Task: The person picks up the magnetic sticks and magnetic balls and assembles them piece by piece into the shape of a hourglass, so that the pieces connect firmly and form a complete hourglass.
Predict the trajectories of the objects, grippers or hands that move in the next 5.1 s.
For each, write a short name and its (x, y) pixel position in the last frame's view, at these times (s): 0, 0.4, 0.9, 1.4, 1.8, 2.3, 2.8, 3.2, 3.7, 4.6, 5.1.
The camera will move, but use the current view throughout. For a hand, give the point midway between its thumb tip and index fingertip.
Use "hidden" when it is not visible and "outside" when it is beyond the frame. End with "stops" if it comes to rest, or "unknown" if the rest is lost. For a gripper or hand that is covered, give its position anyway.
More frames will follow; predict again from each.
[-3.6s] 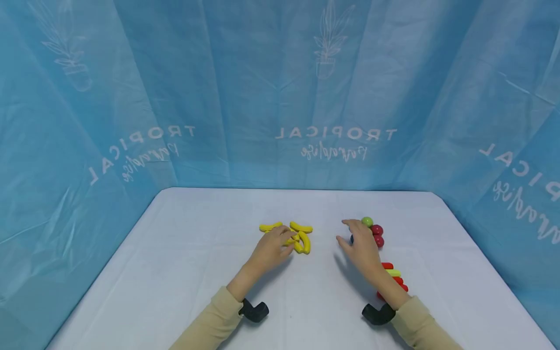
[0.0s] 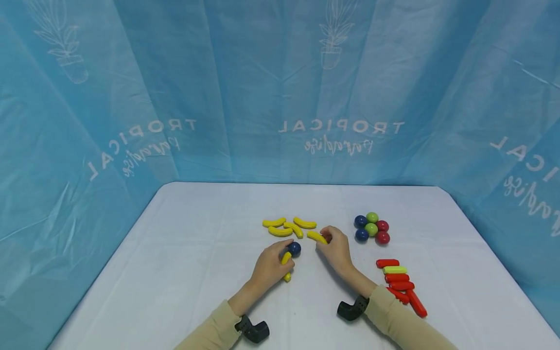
yellow curved magnetic stick: (286, 264) (286, 264) (287, 273) (288, 292) (287, 288) (293, 290) (305, 291) (304, 292) (304, 297) stops
blue magnetic ball: (294, 249) (294, 248) (294, 251) (287, 260) (280, 254) (282, 271) (288, 277) (287, 277) (286, 283) stops
yellow curved magnetic stick: (317, 237) (321, 241) (313, 248) (303, 255) (294, 249) (289, 249) (292, 252) (292, 252) (290, 256) (287, 259) (285, 261)
blue magnetic ball: (361, 235) (361, 235) (361, 235) (361, 235) (361, 235) (359, 235) (354, 238) (329, 241) (304, 250) (298, 253) (297, 253)
right hand: (313, 237) (316, 241) (306, 247) (298, 252) (307, 243) (341, 228) (341, 234) (320, 238) (296, 248) (301, 225) (309, 221)

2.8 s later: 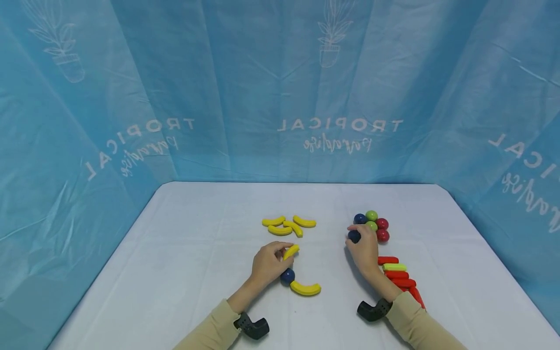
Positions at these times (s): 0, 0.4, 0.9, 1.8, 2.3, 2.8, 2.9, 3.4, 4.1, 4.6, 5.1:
blue magnetic ball: (288, 276) (287, 275) (286, 282) (285, 284) (285, 285) (285, 284) (285, 283) (286, 284) stops
yellow curved magnetic stick: (291, 251) (291, 251) (290, 255) (287, 258) (285, 260) (282, 258) (282, 258) (279, 266) (274, 281) stops
blue magnetic ball: (353, 236) (329, 239) (304, 249) (298, 251) (296, 252) (292, 249) (291, 248) (287, 248) (277, 251) stops
yellow curved magnetic stick: (304, 223) (304, 223) (304, 223) (304, 222) (309, 220) (310, 238) (309, 241) (303, 246) (294, 248) stops
red magnetic ball: (382, 235) (382, 235) (382, 235) (382, 235) (382, 235) (382, 235) (382, 235) (382, 235) (382, 235) (381, 235) (358, 237)
right hand: (341, 232) (320, 237) (295, 247) (300, 223) (308, 219) (311, 234) (309, 237) (303, 246) (323, 232) (369, 230) (348, 235)

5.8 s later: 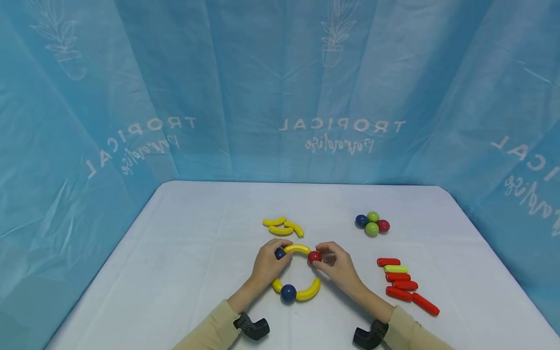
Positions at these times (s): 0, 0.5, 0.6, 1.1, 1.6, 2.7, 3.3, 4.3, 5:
yellow curved magnetic stick: (310, 293) (305, 288) (305, 287) (318, 275) (321, 274) (325, 272) (326, 274) (330, 264) (327, 262)
blue magnetic ball: (289, 293) (289, 288) (289, 288) (302, 288) (307, 284) (309, 285) (310, 285) (328, 285) (328, 283)
yellow curved magnetic stick: (277, 284) (276, 280) (276, 281) (284, 280) (288, 278) (291, 278) (291, 279) (306, 291) (307, 292)
blue magnetic ball: (280, 253) (276, 250) (276, 250) (281, 253) (282, 255) (285, 255) (286, 256) (291, 274) (290, 277)
red magnetic stick: (388, 262) (388, 262) (388, 262) (388, 262) (388, 262) (379, 254) (326, 243) (319, 242) (315, 242)
right hand: (308, 254) (298, 278) (295, 281) (303, 276) (313, 265) (365, 248) (318, 240) (335, 249) (385, 264)

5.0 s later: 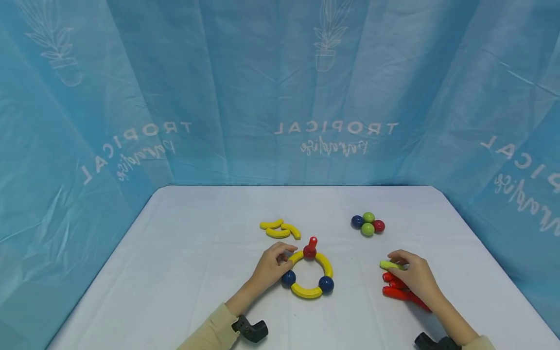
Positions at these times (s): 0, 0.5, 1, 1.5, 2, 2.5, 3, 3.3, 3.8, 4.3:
yellow curved magnetic stick: (326, 263) (326, 263) (326, 263) (316, 261) (309, 253) stops
blue magnetic ball: (326, 284) (326, 284) (326, 284) (322, 282) (324, 261) (323, 255) stops
yellow curved magnetic stick: (305, 293) (305, 293) (305, 293) (306, 297) (326, 282) (330, 274) stops
blue magnetic ball: (289, 278) (289, 278) (289, 278) (285, 288) (309, 291) (316, 287) stops
yellow curved magnetic stick: (296, 258) (295, 258) (295, 257) (288, 262) (291, 281) (296, 280) stops
red magnetic ball: (310, 253) (310, 253) (310, 253) (299, 257) (290, 259) stops
red magnetic stick: (312, 243) (312, 243) (312, 243) (302, 247) (293, 249) stops
light green magnetic stick: (390, 265) (367, 254) (331, 273) (328, 272) (328, 249) (327, 243) stops
red magnetic stick: (391, 277) (391, 277) (391, 277) (391, 277) (391, 277) (391, 277) (391, 277) (392, 277) (369, 262) (321, 272)
right hand: (381, 263) (358, 253) (322, 271) (316, 276) (317, 254) (321, 248) (369, 266) (376, 274) (358, 259) (312, 267)

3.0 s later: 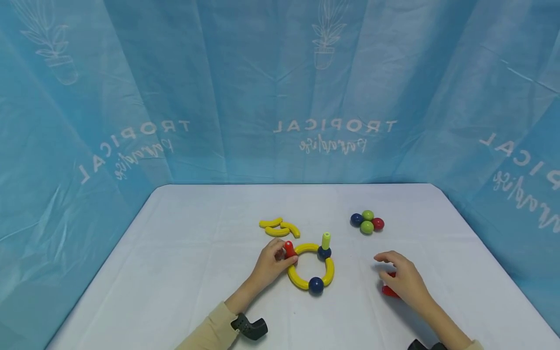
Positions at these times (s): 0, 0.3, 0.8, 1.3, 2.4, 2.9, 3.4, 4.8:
red magnetic stick: (392, 275) (391, 275) (369, 260) (320, 271) stops
light green magnetic ball: (367, 227) (367, 227) (367, 227) (367, 227) (367, 227) (367, 228) (366, 233) (319, 260)
right hand: (369, 264) (375, 272) (357, 257) (311, 266) (337, 267) (358, 231) (356, 232) (308, 272)

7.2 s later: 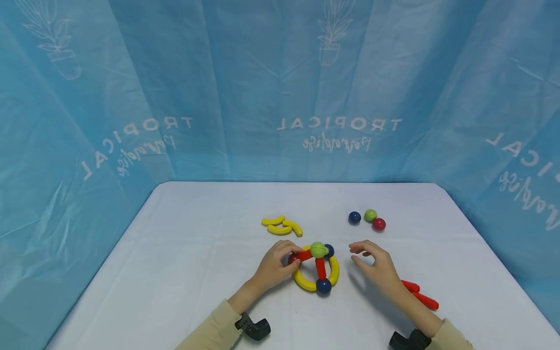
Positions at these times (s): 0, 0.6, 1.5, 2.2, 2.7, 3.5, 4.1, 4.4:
red magnetic stick: (409, 286) (409, 286) (375, 252) (315, 232) stops
red magnetic stick: (427, 301) (427, 301) (427, 301) (427, 301) (427, 301) (426, 301) (395, 265) (364, 246)
red magnetic stick: (398, 292) (398, 292) (398, 292) (398, 292) (398, 292) (398, 292) (386, 281) (384, 283)
right hand: (345, 251) (390, 271) (364, 244) (307, 223) (331, 231) (407, 290) (380, 258) (353, 238)

